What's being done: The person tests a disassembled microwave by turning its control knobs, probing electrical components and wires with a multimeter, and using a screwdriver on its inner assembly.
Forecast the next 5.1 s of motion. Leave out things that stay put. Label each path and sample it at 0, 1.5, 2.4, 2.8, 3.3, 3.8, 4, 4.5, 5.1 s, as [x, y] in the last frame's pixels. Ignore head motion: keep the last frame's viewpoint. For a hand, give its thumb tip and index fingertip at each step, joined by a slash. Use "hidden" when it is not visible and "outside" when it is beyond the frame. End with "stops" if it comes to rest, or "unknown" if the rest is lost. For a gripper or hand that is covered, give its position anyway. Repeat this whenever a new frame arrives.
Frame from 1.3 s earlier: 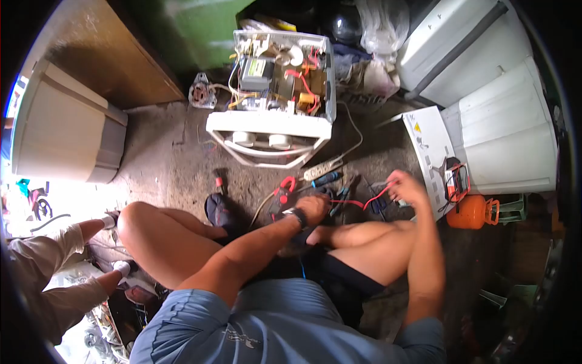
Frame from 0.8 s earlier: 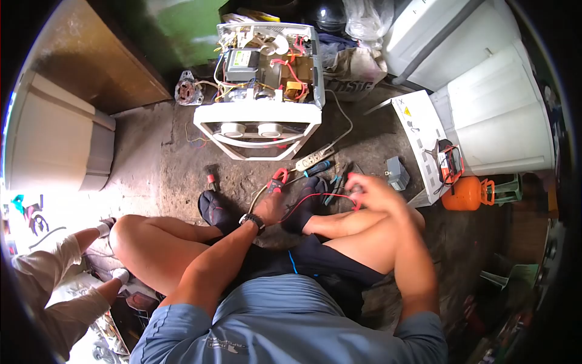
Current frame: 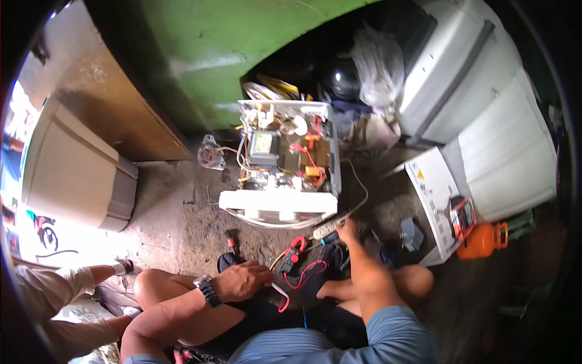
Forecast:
red and black clamp multimeter: [292, 257] [285, 254] [310, 259] [358, 259] [339, 171] [319, 147] [316, 147] [313, 148] [247, 139]
test probe with red lead: [276, 288] [277, 297] [274, 297] [274, 298] [266, 293] [197, 183] [165, 149] [113, 154] [210, 162]
test probe with black lead: hidden hidden hidden hidden hidden hidden [168, 151] [141, 162] [165, 155]
left hand: [262, 282]/[270, 278] [262, 288]/[273, 284] [262, 288]/[269, 282] [257, 293]/[265, 286] [250, 286]/[260, 275] [191, 188]/[189, 168] [163, 149]/[167, 140] [113, 155]/[131, 144] [203, 173]/[209, 172]
right hand: [335, 225]/[345, 215] [291, 263]/[280, 250] [320, 269]/[325, 248] [361, 277]/[364, 247] [336, 190]/[350, 162] [311, 163]/[324, 134] [305, 163]/[316, 133] [316, 166]/[316, 154] [210, 164]/[210, 150]

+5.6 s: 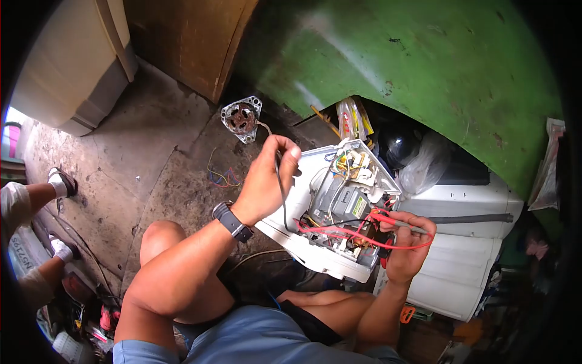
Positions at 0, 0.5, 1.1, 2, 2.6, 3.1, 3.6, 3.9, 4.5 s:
test probe with red lead: [393, 221] [380, 204] [369, 189] [354, 192] [350, 194] [344, 128] [327, 134] [324, 137] [319, 130]
test probe with black lead: [291, 166] [307, 155] [314, 140] [319, 152] [317, 149] [309, 140] [319, 151] stops
left hand: [298, 152]/[293, 151] [312, 154]/[310, 150] [312, 125]/[310, 133] [321, 149]/[320, 156] [317, 144]/[314, 156] [311, 132]/[309, 133] [318, 145]/[317, 147] [321, 150]/[320, 150] [320, 149]/[320, 149]
right hand: [405, 227]/[411, 217] [388, 209]/[394, 200] [371, 197]/[376, 190] [362, 198]/[363, 191] [356, 199]/[357, 192] [346, 126]/[347, 122] [322, 130]/[327, 125] [321, 135]/[324, 132] [323, 138]/[323, 132]

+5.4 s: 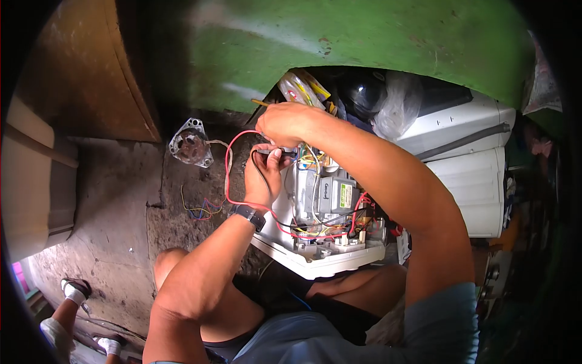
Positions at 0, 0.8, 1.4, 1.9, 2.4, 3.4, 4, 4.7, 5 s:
test probe with red lead: [267, 137] [285, 141] [287, 141] [286, 142] [283, 141] [307, 115] [419, 254] [375, 304] [375, 325]
test probe with black lead: [280, 153] [276, 154] [276, 153] [276, 154] [276, 153] [254, 144] [252, 148] [362, 256] [395, 295]
left hand: [277, 149]/[276, 147] [275, 148]/[271, 146] [277, 149]/[274, 147] [278, 149]/[274, 147] [276, 149]/[274, 147] [256, 137]/[251, 133] [263, 146]/[253, 134] [343, 264]/[374, 255] [375, 321]/[399, 308]
right hand: [279, 141]/[274, 135] [282, 140]/[279, 135] [284, 142]/[280, 134] [284, 144]/[281, 135] [283, 143]/[280, 135] [304, 124]/[303, 114] [415, 253]/[414, 245] [376, 305]/[369, 300] [394, 299]/[378, 299]

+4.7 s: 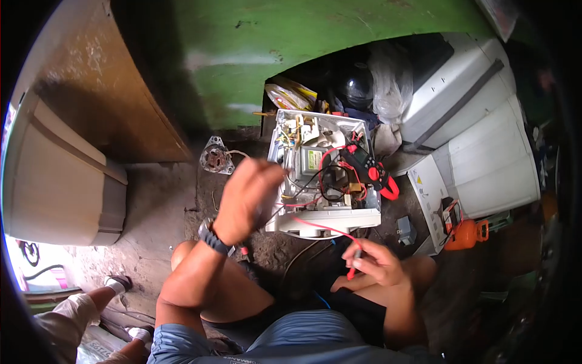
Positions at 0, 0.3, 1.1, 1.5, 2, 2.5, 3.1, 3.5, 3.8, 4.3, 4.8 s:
red and black clamp multimeter: [369, 169] [369, 169] [369, 169] [369, 169] [369, 169] [359, 164] [238, 216] [291, 212] [447, 206] [375, 250] [375, 250]
test probe with red lead: [355, 262] [353, 285] [380, 247] [361, 250] [360, 258] [387, 187] [308, 268] [420, 257] [464, 234] hidden hidden
test probe with black lead: [282, 177] [361, 241] [376, 247] [368, 252] [358, 258] hidden hidden hidden hidden hidden hidden
left hand: [272, 187]/[287, 171] [344, 274]/[370, 257] [276, 277]/[284, 273] [258, 171]/[259, 169] [269, 132]/[267, 126] [285, 143]/[280, 134] [265, 209]/[268, 194] [267, 274]/[286, 237] [292, 244]/[283, 214] [307, 233]/[291, 213] [305, 231]/[290, 213]
right hand: [355, 263]/[347, 257] [372, 253]/[351, 251] [377, 252]/[376, 247] [359, 254]/[357, 246] [361, 262]/[362, 257] [375, 194]/[391, 168] [302, 270]/[316, 231] [400, 285]/[417, 247] [459, 234]/[466, 219] [378, 287]/[373, 284] [373, 283]/[367, 281]

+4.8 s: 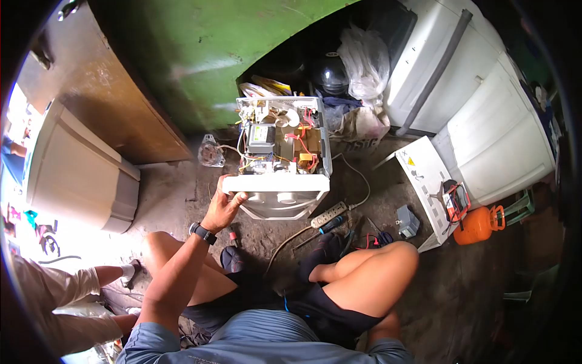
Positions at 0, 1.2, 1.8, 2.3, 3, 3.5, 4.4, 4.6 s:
white microwave with exposed wiring: [280, 157] [294, 154] [294, 161] [297, 158] [305, 160] stops
left hand: [246, 195]/[239, 181] [291, 200]/[272, 191] [293, 210]/[277, 194] [242, 158]/[243, 156] [254, 151]/[255, 147] [245, 148]/[242, 145] [251, 150]/[249, 146] [253, 153]/[254, 149]
right hand: [353, 272]/[350, 270] [348, 152]/[348, 135] [354, 147]/[353, 134] [369, 156]/[366, 150] [321, 225]/[326, 221] [313, 237]/[318, 236] [377, 238]/[381, 237] [393, 236]/[395, 236]

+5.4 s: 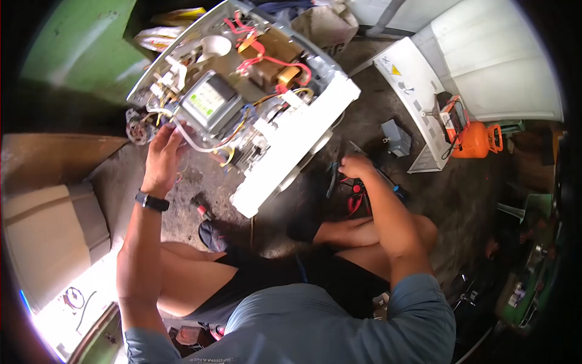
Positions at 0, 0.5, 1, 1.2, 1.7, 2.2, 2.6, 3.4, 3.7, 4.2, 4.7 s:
blue and black screwdriver: hidden hidden hidden [239, 251] [172, 215] [162, 198] [162, 198] [173, 203] [180, 205] [192, 204] [193, 205]
left hand: [177, 129]/[185, 125] [169, 141]/[175, 129] [172, 133]/[180, 122] [171, 129]/[178, 117] [164, 118]/[172, 109] [166, 128]/[174, 126] [164, 126]/[172, 119] [173, 124]/[177, 115] [176, 123]/[178, 116] [179, 123]/[179, 117] [171, 125]/[172, 106]
right hand: [341, 169]/[345, 166] [295, 171]/[291, 163] [281, 200]/[278, 193] [230, 231]/[229, 229] [157, 183]/[154, 181] [154, 165]/[148, 163] [156, 163]/[153, 162] [161, 161]/[160, 164] [165, 163]/[166, 165] [174, 162]/[176, 167] [175, 162]/[177, 168]

